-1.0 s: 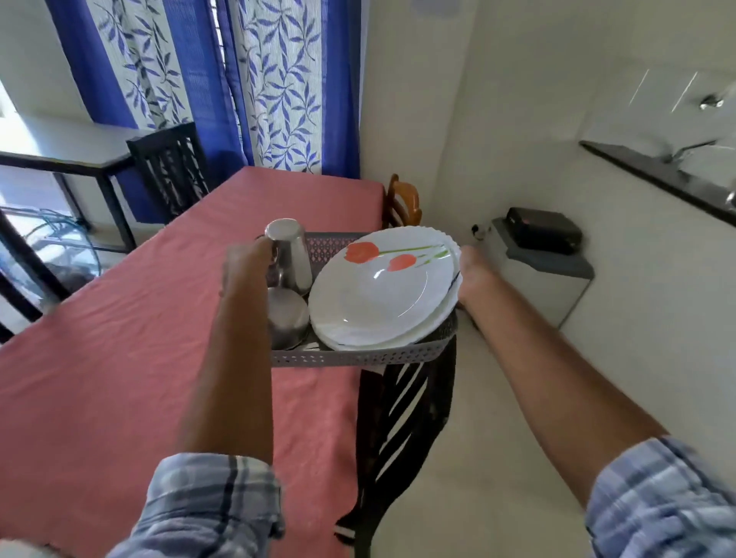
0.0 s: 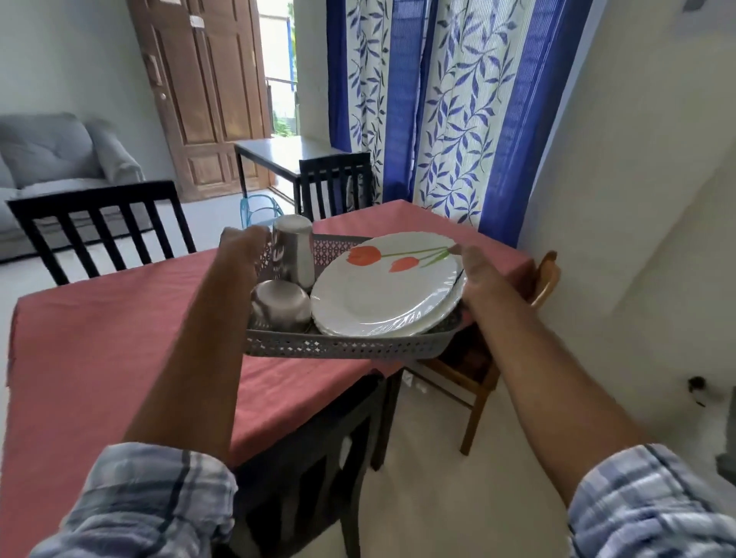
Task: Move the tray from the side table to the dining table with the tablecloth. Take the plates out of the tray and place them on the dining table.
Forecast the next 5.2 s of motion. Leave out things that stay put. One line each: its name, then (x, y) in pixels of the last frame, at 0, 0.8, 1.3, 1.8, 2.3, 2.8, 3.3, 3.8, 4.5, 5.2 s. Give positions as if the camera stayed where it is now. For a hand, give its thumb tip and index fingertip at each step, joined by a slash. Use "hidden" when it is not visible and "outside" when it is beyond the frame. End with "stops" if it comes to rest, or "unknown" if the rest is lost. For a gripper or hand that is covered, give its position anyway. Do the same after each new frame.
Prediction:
grey plastic tray: (351, 299) (398, 269) (361, 270) (350, 285) (339, 289) stops
white plate with red tulips: (385, 283) (407, 260) (374, 261) (363, 276) (366, 269) (361, 268) (370, 235) (379, 235) (369, 188) (379, 222)
small steel bowl: (279, 305) (378, 280) (343, 281) (331, 300) stops
tall steel cup: (293, 249) (365, 243) (330, 249) (316, 267) stops
bunch of steel spoons: hidden (420, 267) (375, 268) (361, 285) stops
left hand: (273, 235)/(268, 239) (350, 253)/(349, 248) (325, 256)/(317, 254) (311, 273)/(298, 279) (350, 243)/(344, 235) (359, 266)/(347, 263) (351, 225)/(362, 226) (358, 220)/(363, 226) (350, 218)/(351, 225) (348, 219)/(351, 221)
right hand: (453, 252)/(433, 254) (447, 237)/(446, 235) (402, 238)/(401, 242) (388, 251)/(389, 253) (387, 245)/(387, 243) (384, 236)/(380, 227) (402, 207)/(403, 202) (413, 203)/(412, 205) (394, 183)/(387, 177) (382, 209)/(382, 211)

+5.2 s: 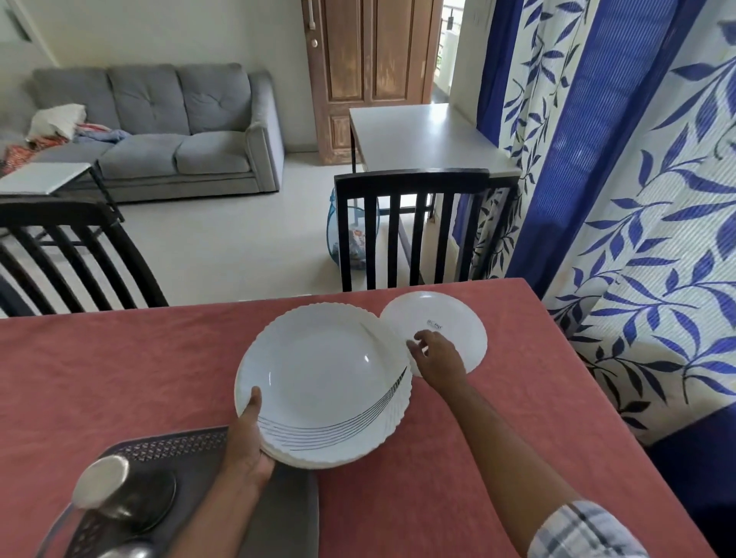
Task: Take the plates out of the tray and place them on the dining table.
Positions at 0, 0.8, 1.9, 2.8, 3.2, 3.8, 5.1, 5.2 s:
scalloped white plate with dark stripes: (324, 383) (458, 478) outside hidden hidden hidden hidden hidden
plain white plate: hidden (311, 490) outside outside outside outside outside outside
left hand: (263, 385)/(282, 382) (206, 528)/(238, 509) outside outside outside outside outside outside
right hand: (409, 342)/(417, 338) (602, 479)/(635, 457) outside outside outside outside outside outside

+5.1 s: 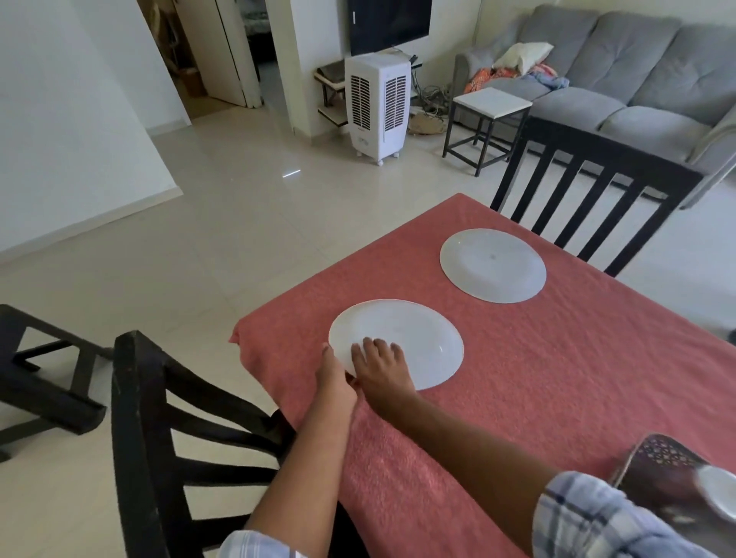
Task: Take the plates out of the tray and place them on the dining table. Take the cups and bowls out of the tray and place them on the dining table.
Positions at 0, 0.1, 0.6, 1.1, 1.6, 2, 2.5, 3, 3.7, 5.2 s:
plain white plate: (396, 344) (391, 350) (380, 346) stops
small steel bowl: hidden hidden hidden outside outside (634, 546) (548, 397) (543, 312) (552, 317) (552, 317)
small steel bowl: hidden hidden hidden hidden hidden hidden hidden (478, 364) (508, 334) (472, 389)
small steel bowl: hidden hidden hidden hidden hidden hidden hidden hidden (453, 357) outside
left hand: (330, 340)/(355, 346) (342, 347)/(352, 355) (405, 366)/(400, 360) (613, 524)/(628, 534) (599, 527)/(623, 539) (573, 488)/(585, 490) (527, 374)/(574, 388) (461, 345)/(484, 346) (436, 338)/(454, 338) outside
right hand: (371, 394)/(365, 355) (367, 403)/(357, 361) (446, 383)/(443, 350) (643, 552)/(666, 550) outside (642, 550)/(645, 538) (547, 410)/(570, 364) (531, 320)/(563, 304) (496, 350)/(517, 312) outside

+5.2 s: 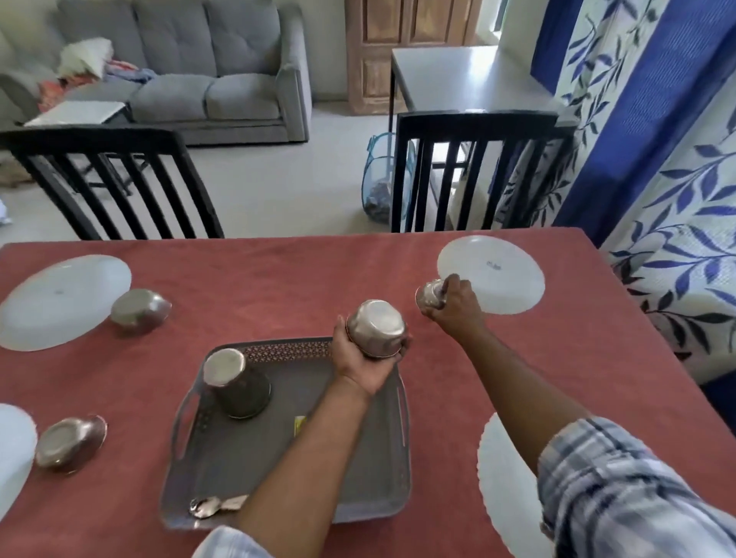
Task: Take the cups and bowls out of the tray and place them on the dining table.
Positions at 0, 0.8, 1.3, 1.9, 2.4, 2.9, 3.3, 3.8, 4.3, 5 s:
small steel bowl: (376, 328) (455, 329) (442, 431) (443, 443) stops
tall steel cup: (236, 382) (236, 382) (236, 382) (236, 382) (255, 367) (204, 328) (154, 301) (120, 315) (106, 330) (111, 328)
tall steel cup: hidden hidden hidden hidden hidden hidden (170, 372) (86, 398) (36, 402) (12, 347)
left hand: (345, 311)/(385, 310) (406, 315)/(435, 318) (353, 363)/(370, 365) (240, 403)/(249, 407) (212, 385)/(238, 379) (162, 341)/(205, 336) (130, 353)/(177, 345) (52, 417)/(86, 397) outside/(29, 408) outside
right hand: (423, 311)/(446, 287) (442, 354)/(448, 306) (434, 447)/(442, 401) (261, 380)/(272, 337) (241, 355)/(264, 334) (161, 322)/(191, 276) (118, 293)/(153, 251) (92, 319)/(117, 283) (61, 321)/(98, 281) (9, 347)/(3, 299)

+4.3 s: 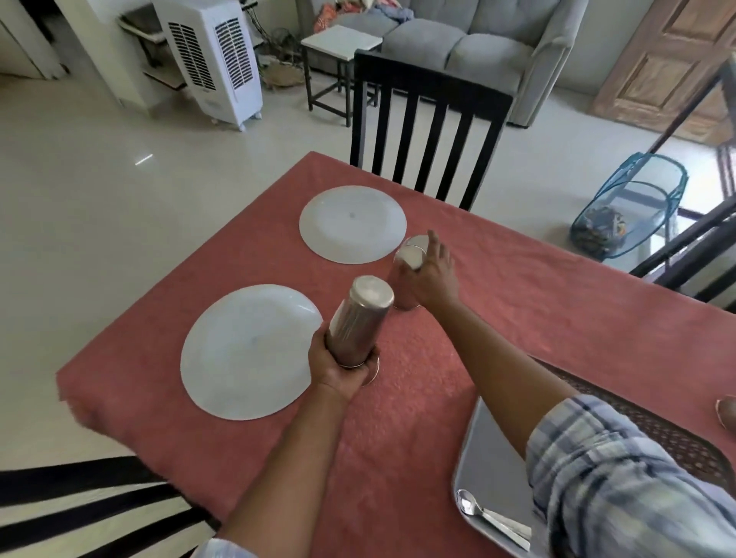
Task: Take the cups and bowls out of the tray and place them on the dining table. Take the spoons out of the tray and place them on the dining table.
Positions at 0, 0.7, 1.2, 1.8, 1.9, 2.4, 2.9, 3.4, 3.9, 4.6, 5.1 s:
tall steel cup: (359, 320) (384, 273) (374, 325) stops
tall steel cup: hidden (305, 321) (350, 315) (678, 378) outside outside outside stops
tall steel cup: hidden hidden hidden hidden (660, 405) (705, 447) outside outside outside stops
bunch of steel spoons: (492, 518) (492, 518) (492, 518) (492, 518) (492, 518) (492, 518) (492, 518) (492, 518) (492, 518) (526, 500) (550, 487)
left hand: (335, 322)/(353, 322) (282, 332)/(306, 321) (322, 315)/(348, 312) (614, 355)/(659, 374) (635, 377)/(679, 396) (682, 423)/(711, 438) outside outside outside (496, 455)/(504, 442) (523, 440)/(531, 442)
right hand: (399, 258)/(430, 233) (385, 273)/(393, 228) (382, 286)/(388, 265) (729, 386)/outside outside outside outside outside outside (483, 507)/(475, 483) (526, 462)/(533, 462)

